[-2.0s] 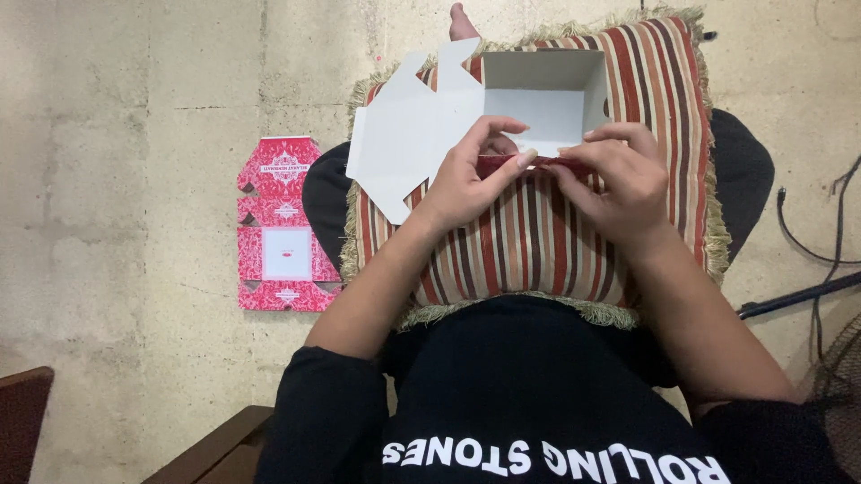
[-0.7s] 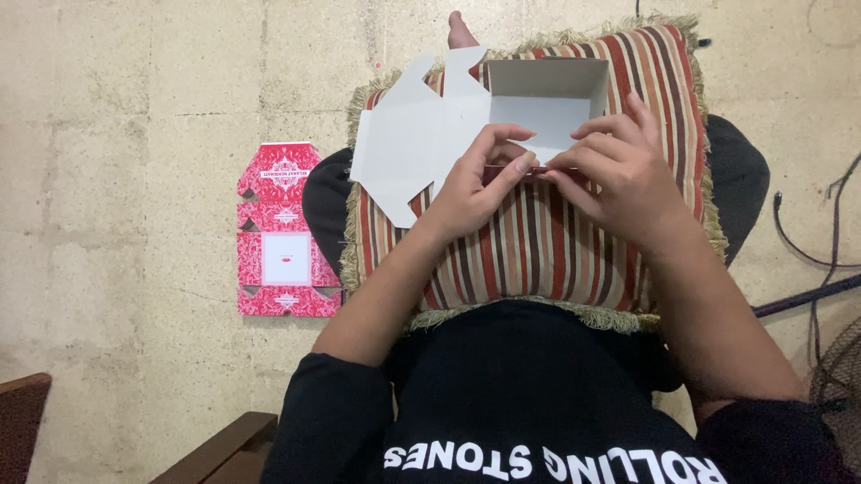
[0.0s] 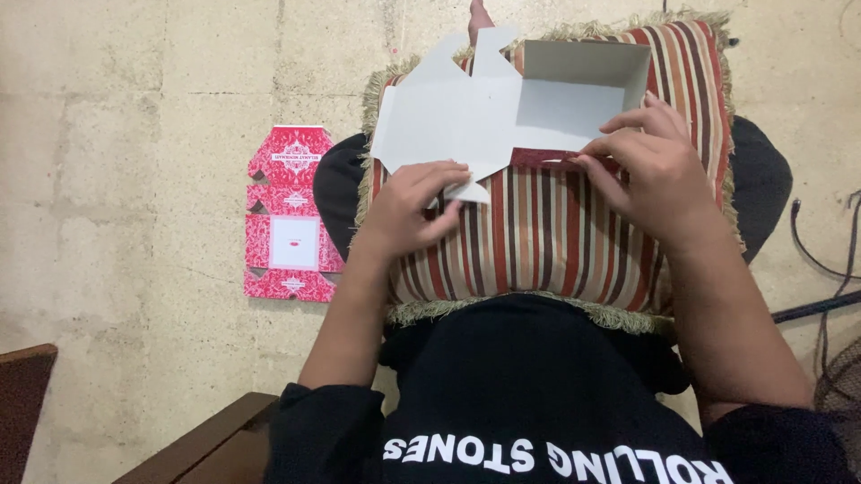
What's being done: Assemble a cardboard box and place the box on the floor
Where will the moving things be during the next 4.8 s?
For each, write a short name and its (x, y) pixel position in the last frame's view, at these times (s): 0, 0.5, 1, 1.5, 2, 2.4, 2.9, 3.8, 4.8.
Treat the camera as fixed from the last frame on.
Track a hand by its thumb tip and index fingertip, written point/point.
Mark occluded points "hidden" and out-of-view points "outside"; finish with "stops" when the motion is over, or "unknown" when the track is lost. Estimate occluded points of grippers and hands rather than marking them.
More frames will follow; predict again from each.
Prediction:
pink patterned cardboard box: (565, 108) (567, 107) (574, 105) (574, 107) (579, 108) (578, 154) (569, 149) (532, 107) (537, 105)
left hand: (457, 204)/(470, 180) (496, 162)/(496, 145) (525, 154)/(542, 127) (540, 178)/(565, 129) (538, 192)/(558, 164) (527, 161)/(525, 149) (525, 174)/(537, 128) (523, 159)/(523, 158) (527, 167)/(529, 166)
right hand: (579, 163)/(591, 155) (577, 163)/(587, 155) (576, 163)/(583, 155) (574, 162)/(585, 158) (601, 164)/(612, 134) (718, 74)/(736, 55) (659, 121)/(660, 132) (586, 184)/(569, 149) (564, 160)/(580, 137)

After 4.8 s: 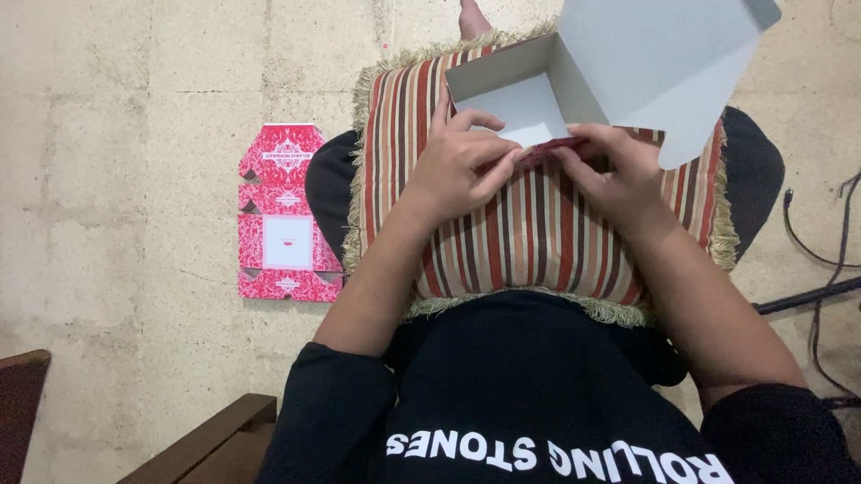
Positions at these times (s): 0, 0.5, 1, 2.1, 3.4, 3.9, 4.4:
pink patterned cardboard box: (527, 97) (531, 97) (537, 101) (520, 108) (534, 137) (536, 206) (515, 216)
left hand: (518, 159)/(520, 159) (522, 157)/(527, 149) (529, 157)/(523, 140) (434, 141)/(426, 84) (461, 113)/(462, 103) (500, 124)/(500, 104) (532, 154)/(502, 159)
right hand: (555, 152)/(571, 128) (563, 146)/(567, 118) (562, 150)/(566, 119) (529, 184)/(549, 132) (685, 177)/(647, 80) (604, 135)/(564, 119) (570, 121)/(588, 127)

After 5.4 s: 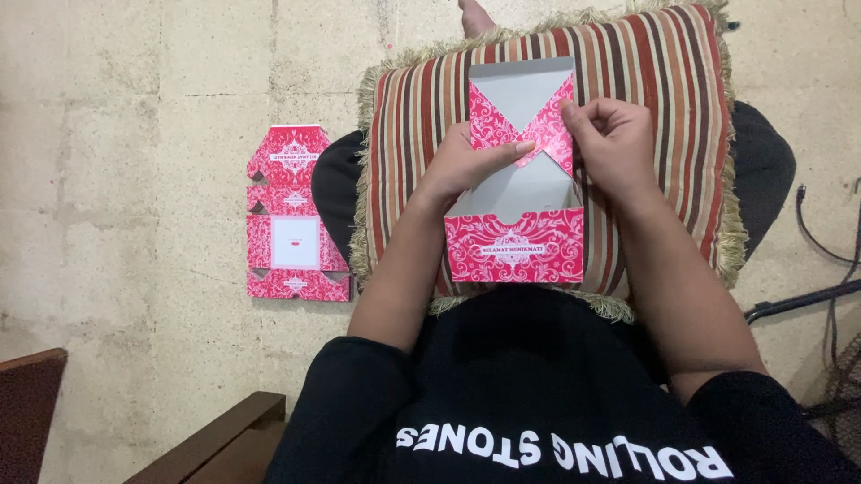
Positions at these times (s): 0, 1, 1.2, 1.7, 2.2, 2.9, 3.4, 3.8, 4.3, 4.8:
pink patterned cardboard box: (519, 208) (521, 217) (543, 215) (543, 208) (536, 200) (542, 181) (548, 193) (560, 206) (570, 219) (573, 220)
left hand: (533, 146)/(516, 147) (465, 107)/(475, 153) (489, 109)/(485, 163) (504, 127)/(487, 173) (512, 141)/(488, 163) (487, 124)/(497, 120) (398, 102)/(446, 50) (434, 96)/(457, 107) (419, 117)/(485, 95) (404, 123)/(474, 67)
right hand: (563, 101)/(563, 131) (547, 133)/(556, 154) (566, 112)/(572, 142) (573, 112)/(581, 149) (573, 108)/(577, 134) (572, 126)/(569, 106) (572, 125)/(570, 119) (570, 128)/(572, 139) (569, 127)/(585, 161) (569, 129)/(591, 162)

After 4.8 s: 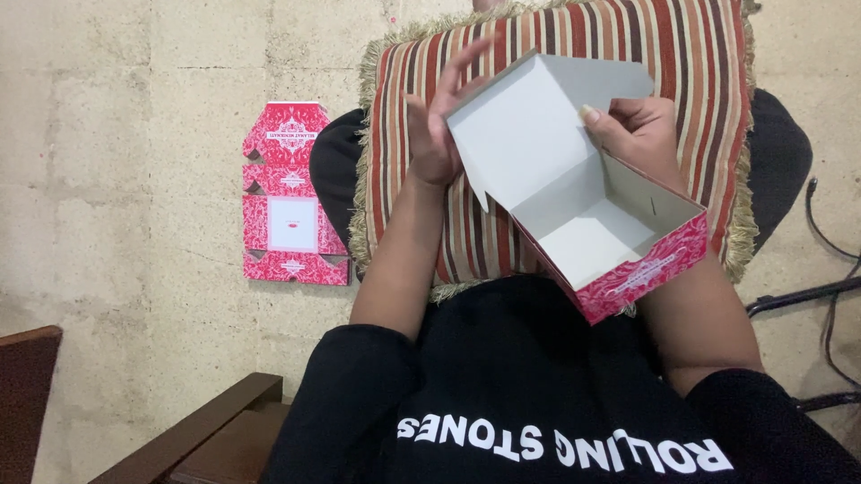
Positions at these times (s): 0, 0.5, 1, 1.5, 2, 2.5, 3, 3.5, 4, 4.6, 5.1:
pink patterned cardboard box: (584, 208) (571, 172) (558, 114) (526, 98) (532, 105) (537, 104) (589, 97) (589, 126) (583, 134) (579, 132) (552, 146)
left hand: (412, 101)/(487, 42) (515, 270)/(498, 153) (516, 160)/(514, 95) (434, 92)/(488, 56) (504, 148)/(497, 82) (520, 141)/(498, 88) (534, 202)/(449, 64) (494, 169)/(500, 89) (498, 134)/(476, 99) (501, 207)/(499, 85) (503, 218)/(468, 68)
right hand: (584, 112)/(605, 148) (607, 89)/(619, 77) (626, 114)/(683, 25) (630, 181)/(648, 63) (605, 124)/(648, 80) (614, 139)/(631, 76) (579, 163)/(611, 92) (623, 158)/(620, 88) (618, 169)/(613, 97) (596, 190)/(662, 96) (596, 222)/(666, 61)

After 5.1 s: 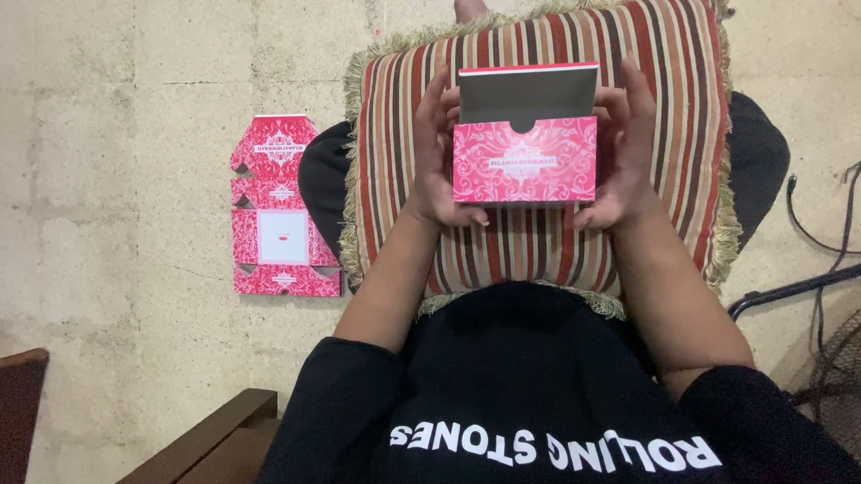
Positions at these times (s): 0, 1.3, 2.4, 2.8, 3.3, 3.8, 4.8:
pink patterned cardboard box: (526, 151) (538, 170) (510, 141) (224, 104) (181, 316) (198, 325) (182, 333)
left hand: (481, 222)/(440, 78) (503, 235)/(469, 146) (481, 209)/(439, 120) (267, 134)/(188, 136) (216, 319)/(171, 331) (254, 317)/(203, 323) (342, 268)/(300, 240)
right hand: (573, 223)/(630, 66) (563, 229)/(603, 128) (609, 229)/(598, 98) (614, 135)/(593, 92) (626, 119)/(579, 93) (596, 109)/(574, 96) (570, 109)/(567, 102)

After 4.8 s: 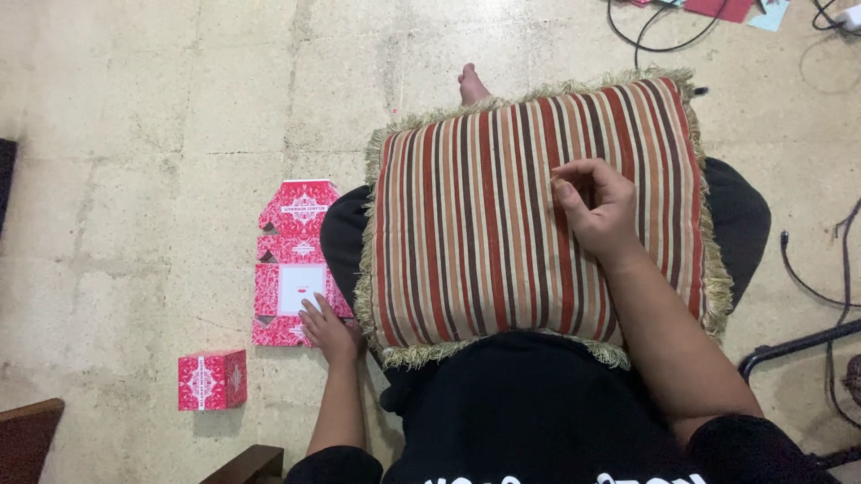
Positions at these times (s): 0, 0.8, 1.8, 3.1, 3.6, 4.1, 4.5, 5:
flat pink cardboard box template: (300, 265) (295, 266) (516, 152) (516, 210) (527, 202) (557, 195) (566, 197) (566, 198)
left hand: (354, 322)/(316, 294) (298, 294)/(297, 293) (325, 182)/(343, 174) (291, 222)/(338, 183) (296, 239)/(360, 171) (515, 255)/(472, 169) (474, 208)/(472, 163) (501, 162)/(492, 109)
right hand: (559, 178)/(556, 172) (562, 179)/(558, 173) (585, 229)/(627, 133) (660, 159)/(672, 137) (533, 232)/(556, 164) (532, 227)/(574, 162) (489, 238)/(485, 188) (487, 242)/(483, 193)

